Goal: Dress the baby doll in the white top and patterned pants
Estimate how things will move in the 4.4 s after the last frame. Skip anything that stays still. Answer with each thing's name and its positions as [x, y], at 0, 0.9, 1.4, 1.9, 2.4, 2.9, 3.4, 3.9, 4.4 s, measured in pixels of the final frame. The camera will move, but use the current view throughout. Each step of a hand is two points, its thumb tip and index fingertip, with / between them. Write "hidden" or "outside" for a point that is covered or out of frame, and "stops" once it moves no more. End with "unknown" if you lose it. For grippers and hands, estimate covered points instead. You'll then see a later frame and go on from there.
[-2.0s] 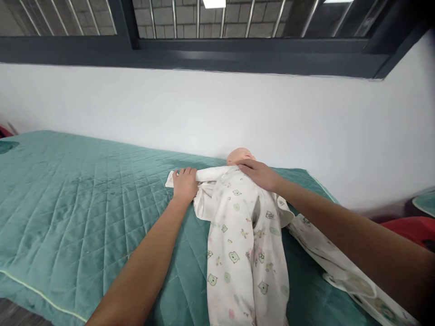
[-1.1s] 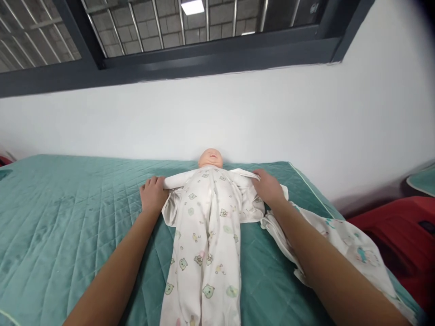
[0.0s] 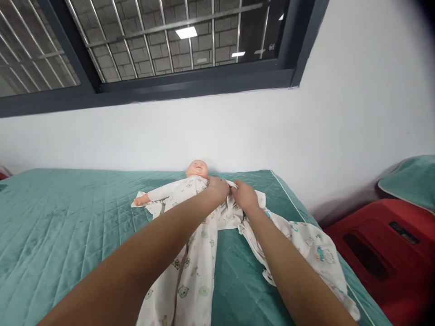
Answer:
baby doll: [188, 194] [181, 195] [177, 192] [175, 192] [177, 193] [185, 193] stops
white pants with pale green print: [187, 267] [187, 267] [187, 267] [187, 267] [187, 267] [187, 267] [187, 267] [179, 229] [180, 234]
cream baby top with pale print: [231, 212] [230, 211] [226, 209] [226, 208] [228, 210] [228, 209] [225, 204] stops
left hand: [223, 194]/[226, 190] [228, 188]/[229, 185] [224, 187]/[224, 181] [219, 187]/[220, 181] [227, 192]/[223, 184] [188, 199]/[190, 190] [165, 201]/[166, 197] [177, 178]/[181, 175] [179, 187]/[179, 185]
right hand: [234, 187]/[233, 187] [240, 187]/[238, 190] [244, 187]/[242, 186] [245, 187]/[243, 187] [245, 189]/[243, 186] [248, 183]/[245, 181] [208, 193]/[207, 193] [205, 196]/[209, 184] [201, 201]/[210, 184]

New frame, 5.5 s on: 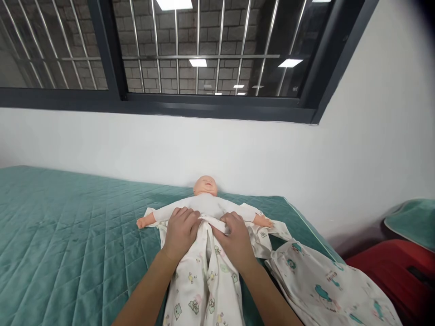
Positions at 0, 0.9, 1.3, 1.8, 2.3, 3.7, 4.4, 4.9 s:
white pants with pale green print: [204, 279] [206, 312] [205, 321] [204, 312] [206, 323] outside hidden hidden
left hand: [199, 216]/[201, 217] [179, 253]/[183, 249] [177, 254]/[185, 248] [184, 232]/[191, 225] [188, 303]/[184, 301] outside unknown
right hand: [214, 225]/[221, 229] [231, 243]/[230, 251] [230, 272]/[232, 278] [223, 263]/[228, 262] [232, 266]/[230, 269] outside unknown

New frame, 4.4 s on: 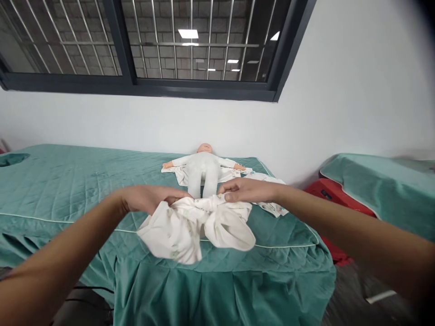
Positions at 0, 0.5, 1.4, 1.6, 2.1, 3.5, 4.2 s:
baby doll: [203, 167] [203, 167] [203, 167] [203, 167] [198, 162] [138, 158] [140, 160]
white pants with pale green print: [197, 225] [205, 210] [164, 156] [160, 183] [165, 205] [165, 205] [185, 200]
cream baby top with pale print: [229, 174] [229, 174] [229, 174] [229, 174] [229, 174] [203, 176] [210, 167]
left hand: [175, 228]/[197, 211] [199, 193]/[201, 182] unknown
right hand: [222, 201]/[224, 204] [213, 180]/[232, 183] [193, 136]/[185, 138] [191, 168]/[183, 166] [212, 150]/[213, 151] [184, 152]/[188, 160] [214, 145]/[212, 148]

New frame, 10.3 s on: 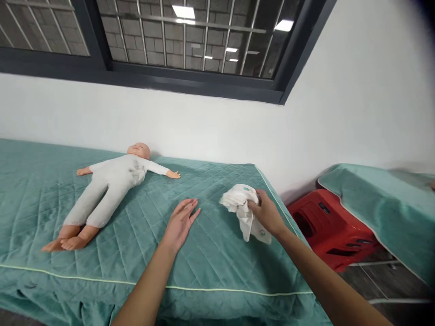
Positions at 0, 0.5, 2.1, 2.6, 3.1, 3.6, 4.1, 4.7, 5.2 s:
white pants with teal pattern: [245, 208] [203, 211] [210, 218] [302, 182] [262, 210] [257, 212] [275, 215] [278, 222] [284, 232]
white baby top with teal print: [258, 232] [222, 240] [195, 238] [210, 224] [211, 223] [211, 223] [214, 225] [213, 225] [210, 226]
left hand: [191, 206]/[191, 201] [195, 208]/[178, 195] [175, 205]/[181, 205] [177, 205]/[182, 212] [182, 206]/[186, 210] [184, 208]/[188, 211] [184, 208]/[188, 211] [184, 211]/[187, 211] [204, 206]/[201, 198]
right hand: [249, 201]/[249, 193] [212, 204]/[215, 213] [225, 217]/[222, 214] [312, 178]/[320, 170] [259, 206]/[258, 201] [263, 211]/[261, 200] [276, 219]/[288, 213] [279, 231]/[287, 223] [234, 209]/[232, 197]

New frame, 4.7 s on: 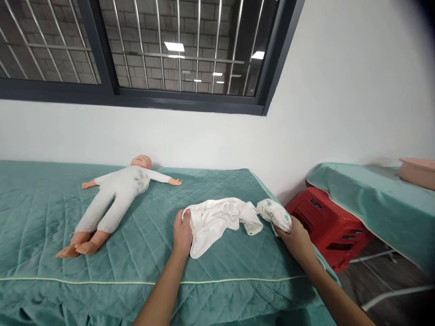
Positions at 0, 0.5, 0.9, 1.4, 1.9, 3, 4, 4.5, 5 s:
white baby top with teal print: [217, 221] [214, 224] [211, 223] [211, 190] [205, 224] [202, 225] [204, 203] stops
left hand: [190, 209]/[192, 211] [207, 206]/[203, 199] [206, 203]/[204, 191] [173, 171]/[176, 167] [165, 195]/[163, 193] [196, 206]/[190, 196] [197, 186]/[192, 180] [196, 187]/[190, 181] [195, 187]/[190, 183]
right hand: [277, 223]/[282, 216] [235, 206]/[232, 196] [219, 195]/[215, 196] [256, 169]/[246, 170] [244, 192]/[236, 189] [209, 206]/[216, 194] [210, 187]/[216, 180] [210, 189]/[214, 181] [203, 188]/[209, 184]

